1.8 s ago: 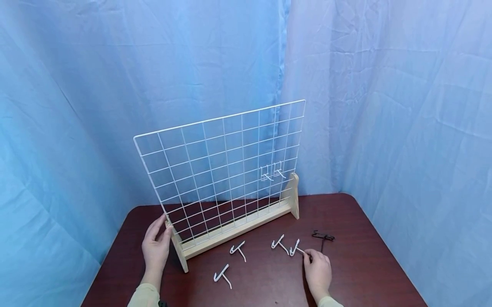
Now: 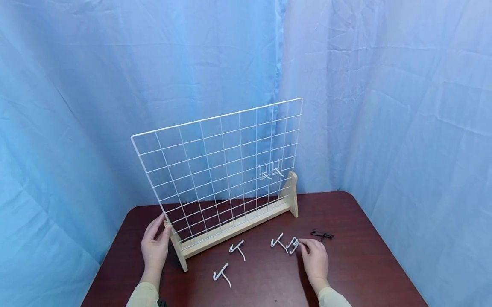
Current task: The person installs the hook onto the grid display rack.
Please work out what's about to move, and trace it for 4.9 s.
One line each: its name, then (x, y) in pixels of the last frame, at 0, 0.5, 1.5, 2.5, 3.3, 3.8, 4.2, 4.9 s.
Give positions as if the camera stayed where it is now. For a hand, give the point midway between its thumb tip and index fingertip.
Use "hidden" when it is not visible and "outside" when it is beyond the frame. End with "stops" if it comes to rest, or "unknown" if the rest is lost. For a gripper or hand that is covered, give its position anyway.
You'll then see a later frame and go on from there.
white metal hook: (293, 246) (288, 238) (273, 216) (263, 188) (255, 176) stops
right hand: (303, 240) (300, 237) (284, 216) (275, 190) (267, 179) (263, 177) (260, 178) (262, 183)

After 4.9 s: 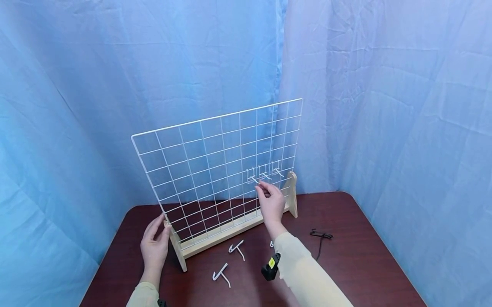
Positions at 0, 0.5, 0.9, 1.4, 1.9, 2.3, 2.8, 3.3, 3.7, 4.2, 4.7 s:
right hand: (262, 184) (268, 196) (272, 205) (278, 217) (282, 225) (284, 231) (287, 238) (286, 241) (286, 243) stops

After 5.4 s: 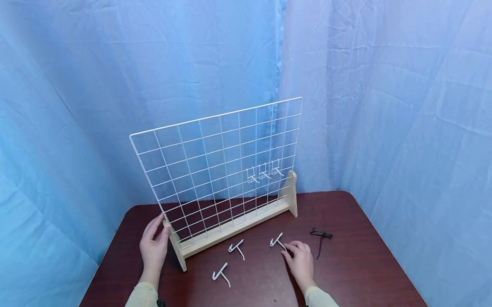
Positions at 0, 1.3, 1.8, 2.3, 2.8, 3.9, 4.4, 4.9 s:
white metal hook: (278, 240) (274, 246) (271, 244) (269, 243) (269, 244) (267, 243) (264, 235) (261, 224)
right hand: (287, 246) (287, 245) (280, 239) (275, 234) (275, 232) (274, 234) (272, 229) (270, 219)

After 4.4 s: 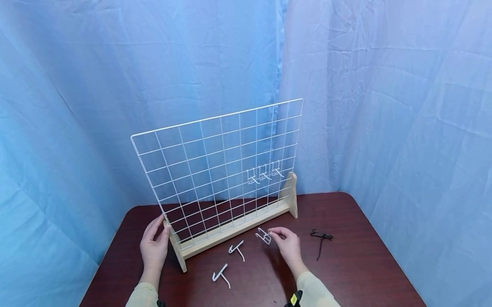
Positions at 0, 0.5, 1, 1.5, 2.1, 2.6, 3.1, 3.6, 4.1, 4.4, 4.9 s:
white metal hook: (264, 236) (261, 225) (257, 212) (250, 202) (245, 191) (241, 182) (237, 179) stops
right hand: (272, 230) (270, 220) (267, 210) (262, 201) (256, 191) (251, 183) (247, 179) (244, 183) (245, 188) (247, 193) (249, 209)

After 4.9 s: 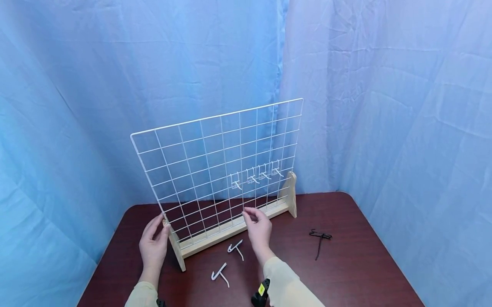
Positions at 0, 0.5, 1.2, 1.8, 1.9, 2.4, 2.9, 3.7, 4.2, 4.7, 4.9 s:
right hand: (248, 209) (247, 225) (247, 242) (245, 249) (245, 249) (244, 252) (244, 253) (247, 253) (251, 254) stops

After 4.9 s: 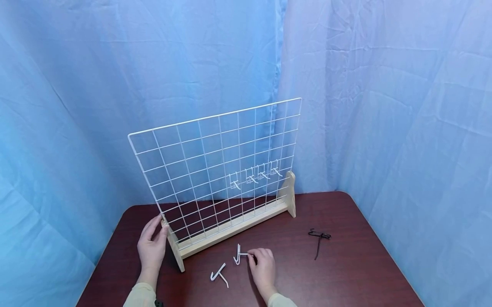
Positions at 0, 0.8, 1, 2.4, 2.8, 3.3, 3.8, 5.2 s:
white metal hook: (239, 254) (247, 258) (249, 258) (249, 257) (245, 245) (239, 229) (232, 211) (224, 187)
right hand: (252, 251) (252, 246) (250, 247) (254, 247) (253, 238) (248, 226) (243, 211) (235, 191)

